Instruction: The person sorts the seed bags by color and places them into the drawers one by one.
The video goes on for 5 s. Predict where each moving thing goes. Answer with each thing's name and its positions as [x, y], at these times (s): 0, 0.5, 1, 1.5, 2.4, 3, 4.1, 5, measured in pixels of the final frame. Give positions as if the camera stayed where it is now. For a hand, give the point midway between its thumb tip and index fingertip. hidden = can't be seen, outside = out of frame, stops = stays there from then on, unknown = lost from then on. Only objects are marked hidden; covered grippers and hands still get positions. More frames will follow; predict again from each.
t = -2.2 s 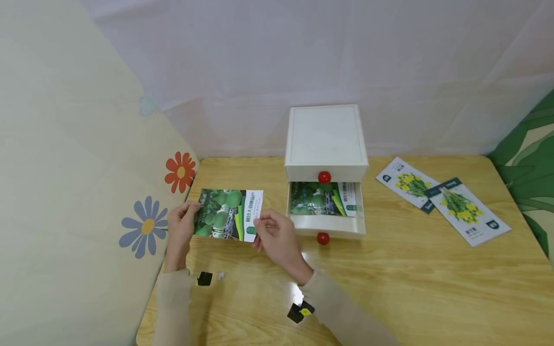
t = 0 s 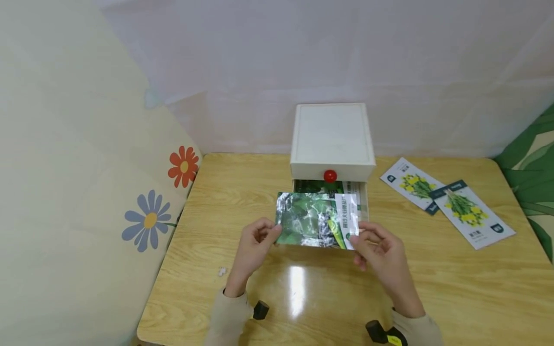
green seed packet: [317, 220] [324, 217] [328, 214] [331, 208] [331, 202] stops
left hand: [282, 234] [290, 232] [295, 231] [297, 224] [299, 219] [298, 214] [296, 210] [291, 189]
right hand: [357, 235] [363, 240] [368, 238] [370, 230] [372, 222] [369, 217] [368, 213] [364, 228]

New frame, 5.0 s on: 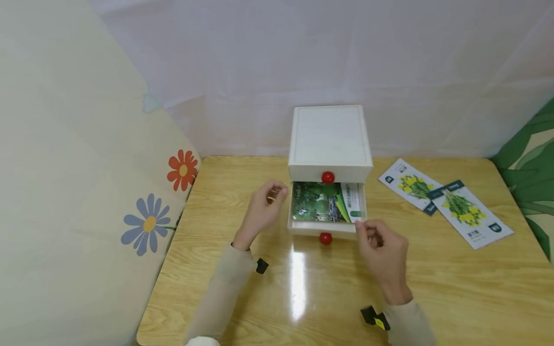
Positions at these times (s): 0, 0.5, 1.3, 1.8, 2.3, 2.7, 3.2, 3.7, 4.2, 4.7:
white drawer with red knob: [327, 220] [327, 220] [327, 220] [326, 221] [327, 224] [327, 222] [327, 219] [326, 216] [327, 213] [327, 209]
left hand: [290, 191] [287, 172] [298, 154] [297, 157] stops
right hand: [362, 229] [352, 239] [337, 246] [330, 243] [330, 243] [330, 240] [330, 237] [329, 232] [329, 228] [330, 223]

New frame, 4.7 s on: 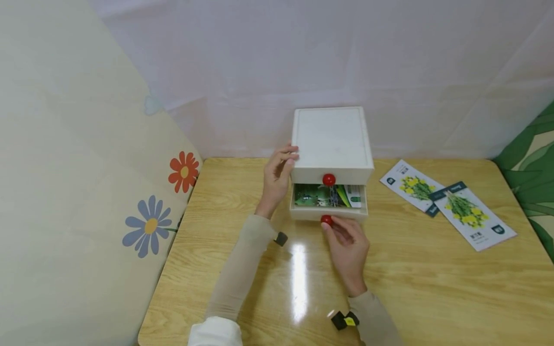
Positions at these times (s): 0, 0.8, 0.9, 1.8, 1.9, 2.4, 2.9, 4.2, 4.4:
white drawer with red knob: [328, 207] [328, 203] [328, 202] [328, 200] [328, 200] [328, 198] [328, 195] stops
right hand: [331, 223] [331, 217] [331, 216] [331, 213] [331, 213] [331, 208] [331, 204] [331, 198] [332, 197]

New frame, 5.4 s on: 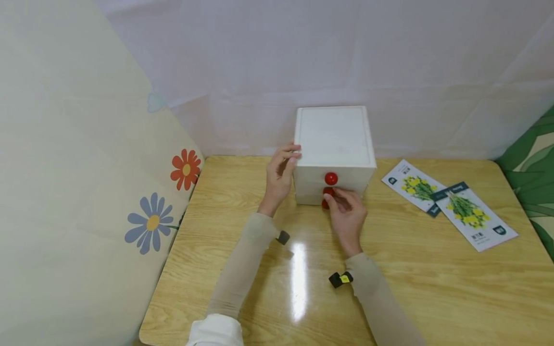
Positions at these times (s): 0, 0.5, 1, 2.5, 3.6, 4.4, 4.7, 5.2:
right hand: [333, 194] [333, 195] [333, 203] [330, 206] stops

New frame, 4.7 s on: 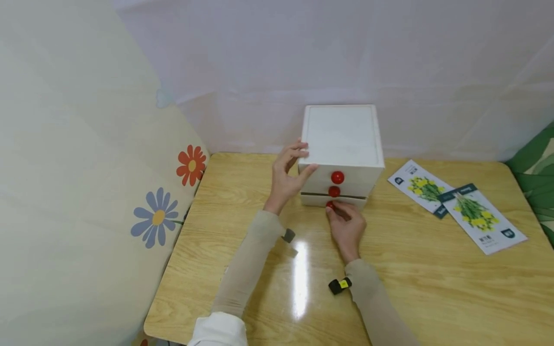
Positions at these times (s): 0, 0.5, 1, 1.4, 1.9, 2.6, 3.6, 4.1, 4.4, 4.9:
right hand: [334, 206] [334, 207] [335, 210] [334, 212] [334, 215] [334, 219] [334, 227] [335, 229] stops

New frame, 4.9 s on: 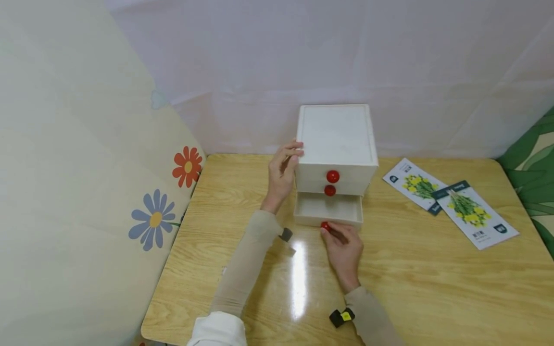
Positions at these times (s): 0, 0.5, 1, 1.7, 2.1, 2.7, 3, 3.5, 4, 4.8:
white drawer with red knob: [328, 210] [329, 211] [329, 212] [328, 214] [329, 215] [329, 218] stops
left hand: [301, 155] [301, 154] [301, 155] [301, 155] [301, 155] [301, 155] [301, 154] [301, 155] [302, 154] [316, 185]
right hand: [328, 230] [328, 233] [330, 237] [329, 240] [329, 242] [329, 247] [329, 251] [329, 255] [334, 255] [369, 257]

